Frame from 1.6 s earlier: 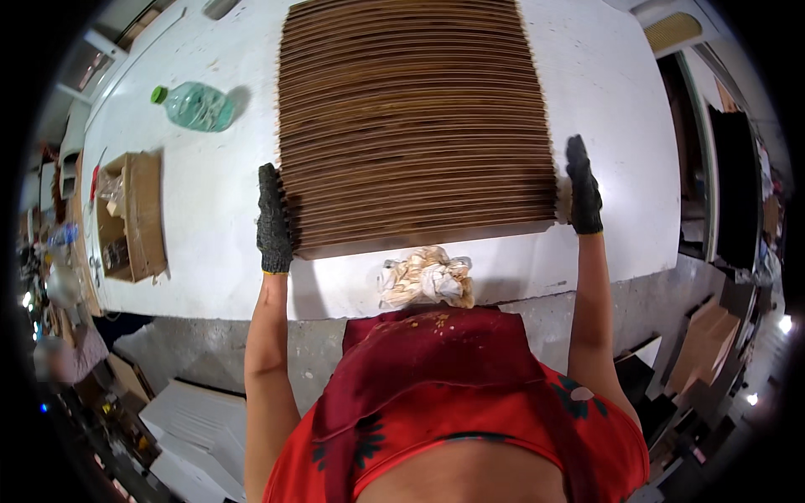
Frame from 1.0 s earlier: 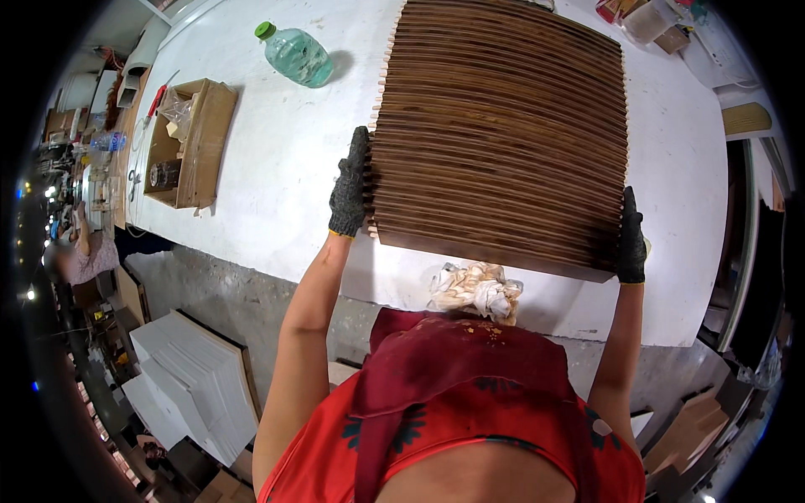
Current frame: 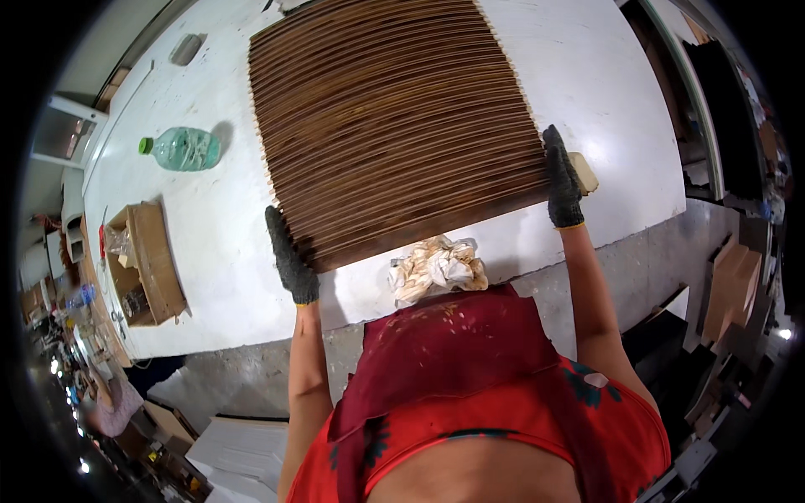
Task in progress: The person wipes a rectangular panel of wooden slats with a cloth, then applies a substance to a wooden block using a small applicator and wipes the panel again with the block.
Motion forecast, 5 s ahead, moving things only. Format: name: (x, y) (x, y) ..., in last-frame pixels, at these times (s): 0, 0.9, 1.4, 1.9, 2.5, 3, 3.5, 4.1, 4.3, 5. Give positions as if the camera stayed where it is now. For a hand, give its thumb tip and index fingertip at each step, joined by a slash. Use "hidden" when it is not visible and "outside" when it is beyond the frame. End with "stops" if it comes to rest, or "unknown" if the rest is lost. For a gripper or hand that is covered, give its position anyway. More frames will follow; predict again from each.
panel of brown wooden slats: (391, 116) (383, 91) (382, 106) (386, 108) (381, 95) (381, 95) (381, 95) (388, 96) (380, 95) (380, 95)
left hand: (282, 240)/(271, 215) (339, 255)/(285, 202) (338, 260)/(305, 194) (341, 254)/(311, 185) (285, 206)/(255, 173) (225, 86)/(233, 73) (236, 52)/(247, 47) (251, 55)/(251, 49) (250, 84)/(236, 70) (254, 180)/(238, 166)
right hand: (551, 149)/(552, 130) (497, 209)/(484, 163) (503, 149)/(519, 107) (436, 142)/(446, 94) (463, 87)/(468, 56) outside outside outside outside (419, 100)/(413, 63)

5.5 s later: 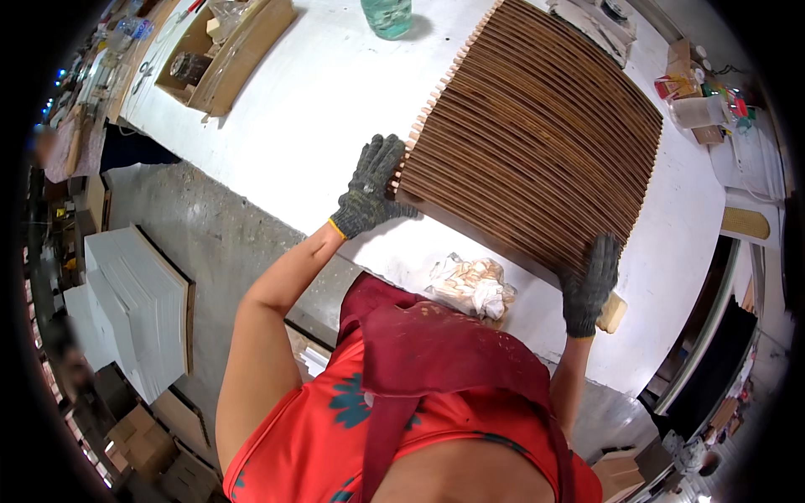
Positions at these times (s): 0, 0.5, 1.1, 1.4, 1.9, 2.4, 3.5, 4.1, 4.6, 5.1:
panel of brown wooden slats: (543, 141) (554, 142) (555, 128) stops
stained yellow sponge block: (611, 312) (611, 312) (611, 312) (614, 312) (548, 260) (454, 195) (413, 187) (333, 219) (260, 194) (266, 186)
stained white cloth: (470, 287) (470, 287) (470, 287) (470, 287) (470, 287) (465, 280) (615, 309) (605, 340) hidden hidden
left hand: (416, 211)/(402, 144) (404, 203)/(416, 127) (404, 200)/(410, 123) (406, 200)/(402, 122) (447, 258)/(456, 208) (431, 187)/(445, 176) (381, 183)/(405, 170) (308, 228)/(327, 205) (242, 199)/(258, 182) (246, 189)/(263, 178)
right hand: (565, 266)/(599, 236) (564, 291)/(610, 270) (604, 304)/(637, 290) (604, 315)/(632, 303) (558, 278)/(567, 244) (473, 302)/(486, 266) (621, 326)/(633, 313) (523, 182)/(514, 160) (256, 64)/(224, 44) (260, 64)/(254, 56)

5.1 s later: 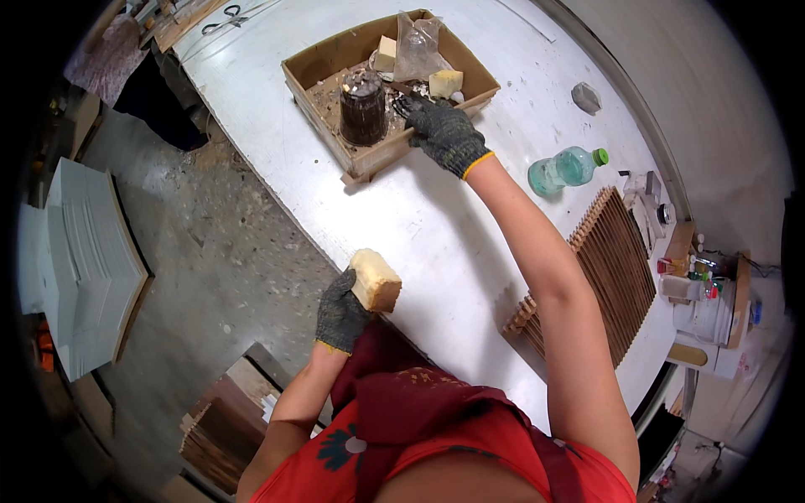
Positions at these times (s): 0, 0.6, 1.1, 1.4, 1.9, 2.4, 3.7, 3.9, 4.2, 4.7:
stained yellow sponge block: (374, 280) (400, 277) (399, 274) (382, 272) (363, 261) (369, 258) (337, 227) (344, 229) (346, 234) (342, 237)
shallow cardboard box: (387, 93) (386, 120) stops
brown-stained plastic cover jar: (362, 108) (362, 108) (367, 148) (502, 69) (526, 132) (523, 124) stops
small metal spatula: hidden hidden hidden (406, 121) (406, 121) (415, 118) (375, 134) (362, 139) stops
left hand: (346, 274)/(363, 265) (376, 269)/(391, 261) (374, 273)/(383, 250) (370, 289)/(372, 253) (359, 287)/(348, 250) (357, 282)/(348, 248) (323, 253)/(321, 221) (323, 252)/(325, 222) (325, 256)/(328, 228) (324, 256)/(330, 228)
right hand: (414, 138)/(412, 124) (426, 176)/(420, 163) (358, 132)/(369, 93) (527, 68)/(556, 40) (539, 111)/(558, 102) (436, 126)/(444, 117) (396, 126)/(393, 121) (376, 128)/(377, 122) stops

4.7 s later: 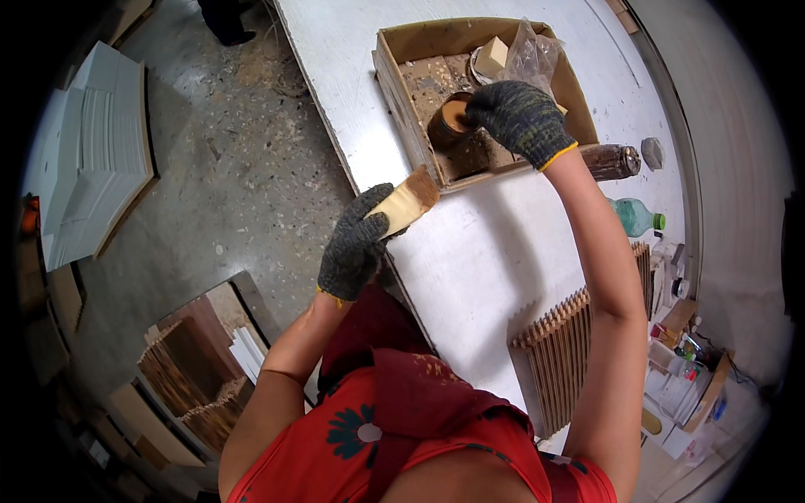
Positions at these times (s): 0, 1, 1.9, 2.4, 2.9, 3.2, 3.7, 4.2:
stained yellow sponge block: (401, 204) (401, 207) (402, 209) (401, 209) (421, 142) (421, 132) (427, 133) (440, 146)
small metal spatula: (467, 118) (475, 113) (480, 117) (484, 114) (495, 124) (489, 122) (490, 121) (501, 122)
left hand: (379, 220)/(388, 189) (377, 220)/(390, 192) (377, 221)/(390, 195) (372, 220)/(386, 190) (407, 169)/(399, 127) (408, 155)/(400, 115) (411, 155)/(409, 111) (417, 171)/(418, 126)
right hand: (474, 108)/(478, 104) (476, 108)/(484, 104) (474, 107)/(480, 102) (490, 102)/(492, 94) (504, 130)/(507, 117) (501, 132)/(503, 119) (510, 155)/(494, 139) (514, 151)/(501, 140)

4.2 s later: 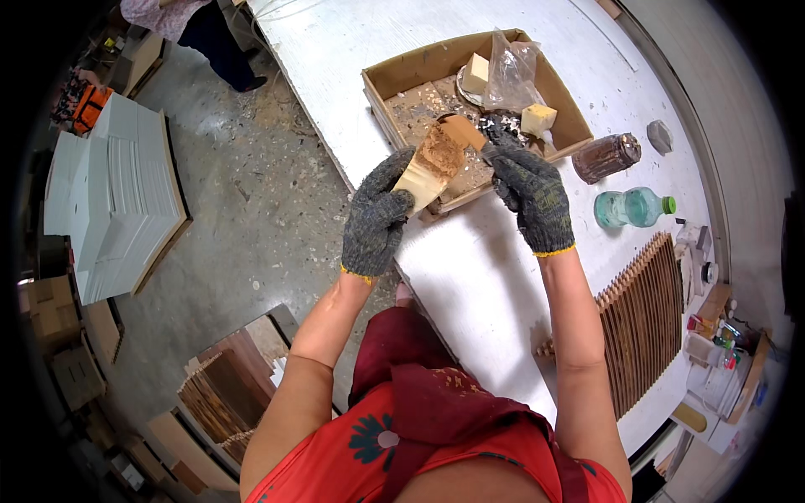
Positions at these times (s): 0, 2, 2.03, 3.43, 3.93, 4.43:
stained yellow sponge block: (428, 169) (401, 160) (400, 160) (437, 154) (434, 148) (419, 158)
small metal spatula: (473, 136) (470, 131) (471, 130) (473, 119) (478, 118) (479, 163)
left hand: (406, 194)/(409, 152) (390, 188)/(380, 149) (391, 186)/(382, 146) (416, 183)/(417, 143) (415, 181)/(415, 138) (420, 196)/(394, 139)
right hand: (499, 161)/(486, 152) (496, 136)/(495, 138) (498, 137)/(498, 139) (504, 141)/(488, 128) (515, 157)/(516, 139) (507, 189)/(501, 176)

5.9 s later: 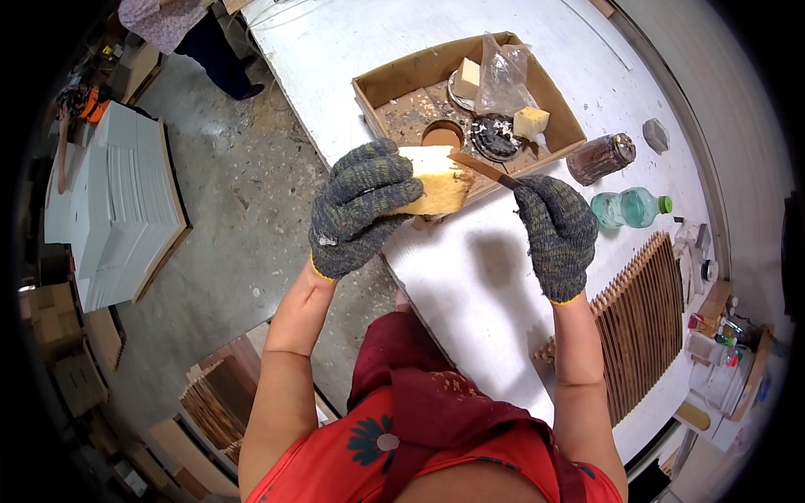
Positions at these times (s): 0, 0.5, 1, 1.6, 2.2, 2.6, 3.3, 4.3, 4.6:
stained yellow sponge block: (430, 180) (423, 178) (413, 174) (422, 183) (429, 197) (421, 189) (432, 203) (422, 213) (422, 212)
small metal spatula: (485, 170) (494, 157) (476, 166) (450, 189) (466, 176) (474, 181) (466, 186) (476, 195) (454, 211)
left hand: (407, 219)/(419, 191) (401, 217)/(404, 184) (411, 203)/(381, 147) (406, 214)/(408, 160) (400, 219)/(413, 175) (396, 212)/(411, 173) (403, 230)/(414, 182) (388, 228)/(415, 192) (389, 226)/(413, 193)
right hand: (521, 196)/(523, 184) (526, 187)/(526, 174) (500, 214)/(495, 189) (488, 192)/(478, 187) (498, 185)/(487, 184) (495, 202)/(496, 182) (493, 196)/(481, 194) (519, 214)/(496, 196) (494, 223)/(477, 209)

